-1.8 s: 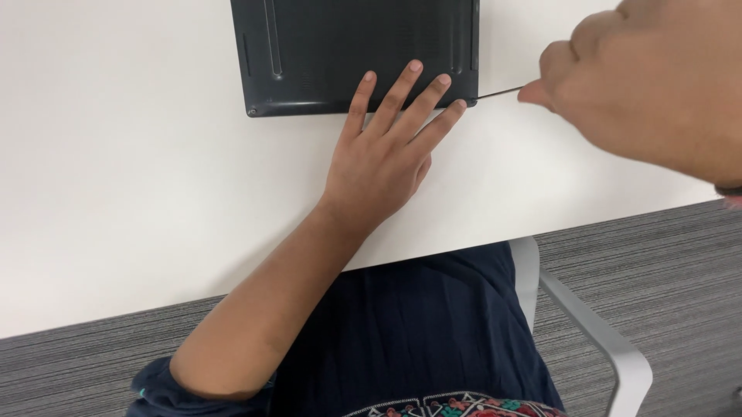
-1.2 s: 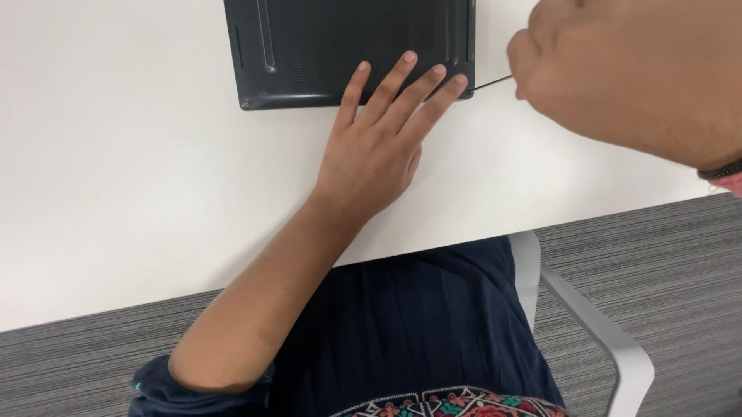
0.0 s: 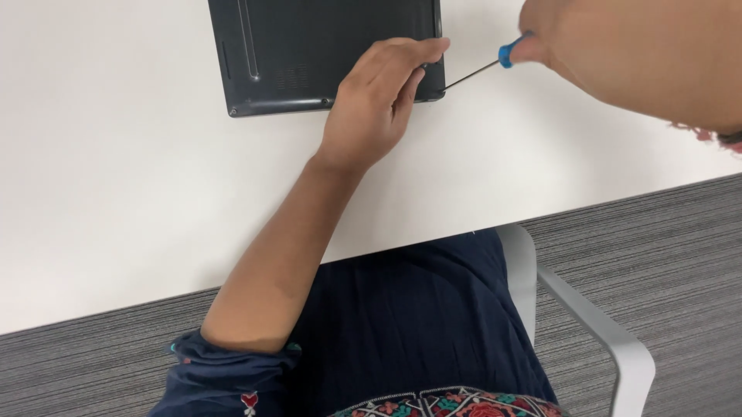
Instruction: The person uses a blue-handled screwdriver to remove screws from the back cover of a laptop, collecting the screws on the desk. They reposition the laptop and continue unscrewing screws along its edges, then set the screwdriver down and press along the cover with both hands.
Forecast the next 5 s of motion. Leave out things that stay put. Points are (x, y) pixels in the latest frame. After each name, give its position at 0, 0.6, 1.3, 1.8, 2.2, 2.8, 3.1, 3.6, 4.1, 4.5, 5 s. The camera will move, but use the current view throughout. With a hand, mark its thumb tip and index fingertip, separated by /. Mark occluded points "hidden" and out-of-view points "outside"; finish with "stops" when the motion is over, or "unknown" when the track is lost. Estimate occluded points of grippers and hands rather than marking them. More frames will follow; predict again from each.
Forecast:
blue-handled screwdriver: (502, 59) (459, 95) (483, 83) (505, 87) (517, 87) (504, 93) (532, 81) (506, 82) (534, 62) (494, 90) (520, 79)
small black screw: (441, 91) (441, 91) (441, 91) (453, 96) (461, 99) stops
left hand: (424, 66)/(438, 42) (491, 173)/(516, 168) (453, 81)/(474, 46) (505, 97)/(501, 73) (412, 128)/(398, 59) (416, 120)/(407, 89) (413, 119)/(405, 88) (414, 117)/(407, 84) stops
right hand: (508, 72)/(513, 39) (514, 94)/(514, 73) (518, 67)/(503, 50) (529, 100)/(548, 62) (568, 126)/(533, 101) (552, 108)/(528, 74) (551, 109)/(544, 80) (553, 72)/(525, 60) (546, 84)/(568, 52) (558, 94)/(544, 76) (541, 78)/(593, 81)

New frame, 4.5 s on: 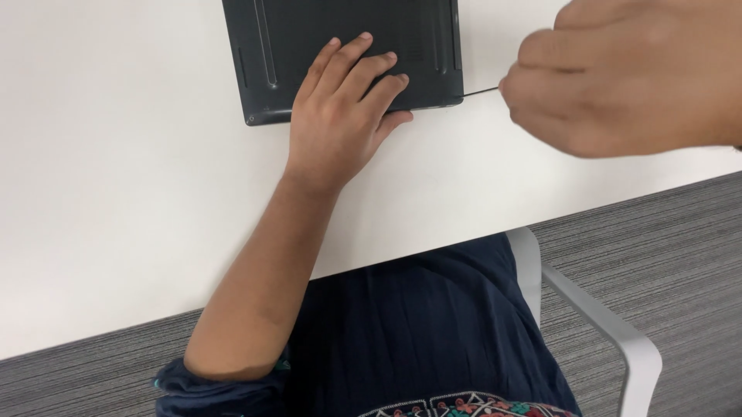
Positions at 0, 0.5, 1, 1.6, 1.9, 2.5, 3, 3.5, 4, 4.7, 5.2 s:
blue-handled screwdriver: (494, 89) (520, 77) (486, 81) (472, 93) (505, 76) (500, 75) (503, 82) (504, 75) (592, 71) (588, 83) (586, 85)
small black screw: (459, 96) (460, 94) (458, 92) (467, 95) (464, 92) (463, 93) (461, 93) (461, 89) (471, 86) stops
left hand: (409, 115)/(401, 80) (408, 113)/(398, 80) (404, 110)/(394, 76) (407, 112)/(395, 80) (402, 111)/(395, 78) (406, 110)/(394, 79) (403, 110)/(392, 78) (405, 110)/(396, 77) (411, 106)/(402, 82) (419, 99)/(403, 83) (419, 97)/(403, 82)
right hand: (562, 92)/(546, 73) (542, 75)/(596, 78) (540, 66)/(541, 57) (526, 58)/(570, 72) (567, 43)/(600, 52) (563, 55)/(581, 56) (561, 70)/(562, 70) (586, 86)/(533, 59) (593, 89)/(588, 61) (580, 102)/(580, 75) (577, 103)/(579, 77)

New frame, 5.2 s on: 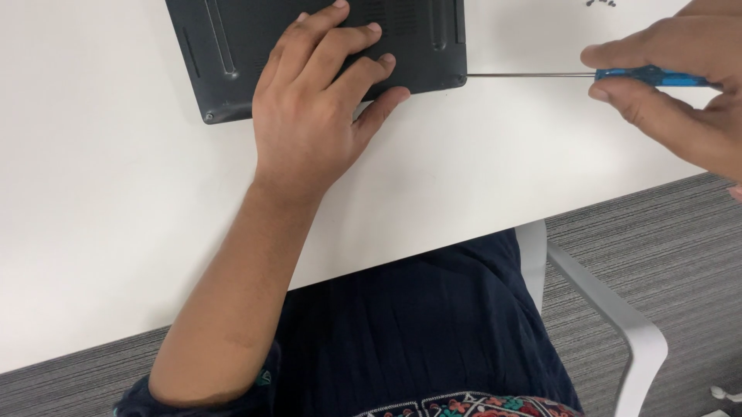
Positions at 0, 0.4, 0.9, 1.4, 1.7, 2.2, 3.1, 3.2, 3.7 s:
black laptop: (320, 41) (320, 41) (320, 41) (320, 41) (320, 41) (320, 41) (346, 14) (375, 11) (361, 2)
blue-handled screwdriver: (598, 74) (619, 16) (462, 50) (546, 10) outside (725, 5) outside outside outside
left hand: (400, 91)/(380, 74) (396, 93)/(375, 73) (399, 94)/(379, 69) (403, 92)/(383, 66) (405, 90)/(386, 63) (371, 87)/(351, 58) (277, 127)/(260, 110) (310, 141)/(301, 133) outside
right hand: (587, 97)/(590, 64) (555, 61)/(563, 60) (470, 77)/(485, 75) (543, 42)/(538, 38) (633, 8)/(629, 2) (678, 11)/(683, 2) (605, 17)/outside (613, 15)/(618, 1) outside

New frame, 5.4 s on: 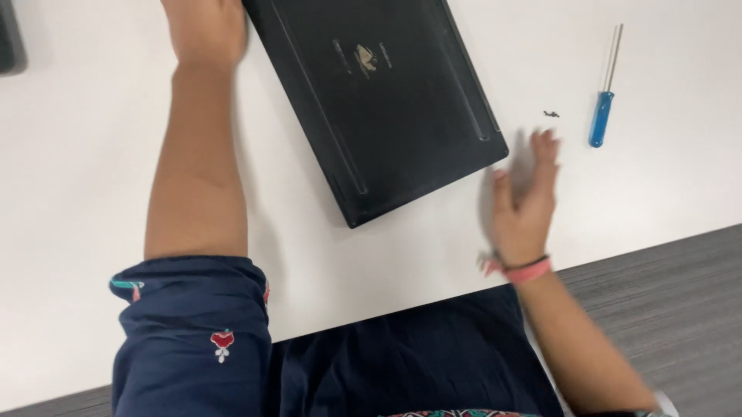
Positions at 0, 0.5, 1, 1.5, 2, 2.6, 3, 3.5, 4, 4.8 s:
black laptop: hidden (353, 73) (381, 96) (385, 94) (384, 94) (381, 86) (378, 86) (384, 84) stops
right hand: (509, 167)/(560, 128) (483, 84)/(490, 37) (506, 105)/(501, 92) (514, 106)/(514, 92) (492, 119)/(487, 107) (444, 165)/(460, 113) (438, 166)/(457, 113) (434, 163)/(454, 102) (434, 163)/(454, 101) (487, 79)/(489, 54)

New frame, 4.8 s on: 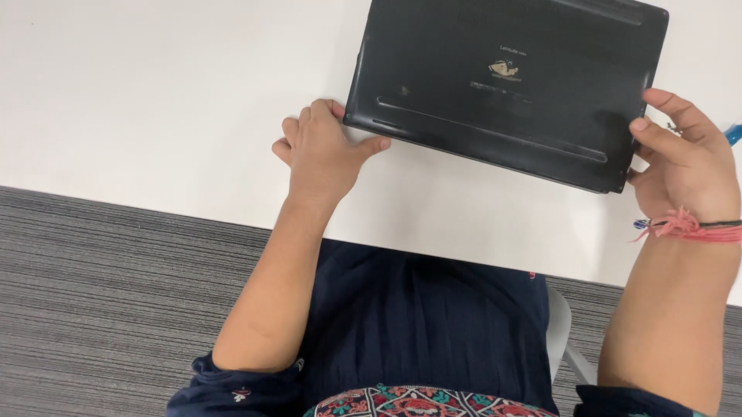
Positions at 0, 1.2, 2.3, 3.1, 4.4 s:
black laptop: (506, 73) (470, 72) (474, 71) (489, 71) (491, 56)
left hand: (390, 141)/(345, 118) (377, 135)/(346, 96) (372, 123)/(341, 101) (368, 122)/(346, 108) (371, 140)/(363, 127)
right hand: (632, 123)/(645, 95) (366, 58)/(368, 60) (352, 77)/(358, 83) (353, 90)/(362, 95) (510, 175)/(576, 133)

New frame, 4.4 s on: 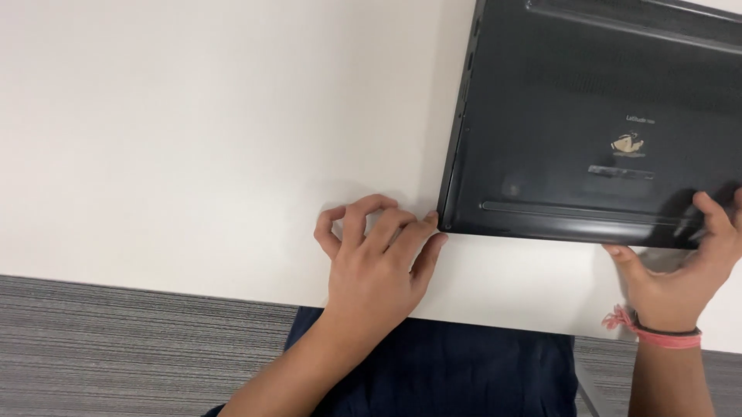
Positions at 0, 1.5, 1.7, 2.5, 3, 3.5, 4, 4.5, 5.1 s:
black laptop: (614, 125) (663, 191) (668, 190) (728, 216) stops
left hand: (441, 237)/(430, 221) (445, 229)/(454, 164) (457, 236)/(462, 174) (491, 234)/(511, 212) (500, 235)/(523, 211) (555, 227)/(590, 206) (561, 221)/(593, 204) unknown
right hand: (599, 245)/(701, 205) (593, 269)/(699, 187) (617, 262)/(729, 189) (645, 241)/(694, 226) outside outside outside/(734, 268) (739, 302)/(726, 259) outside/(722, 244)

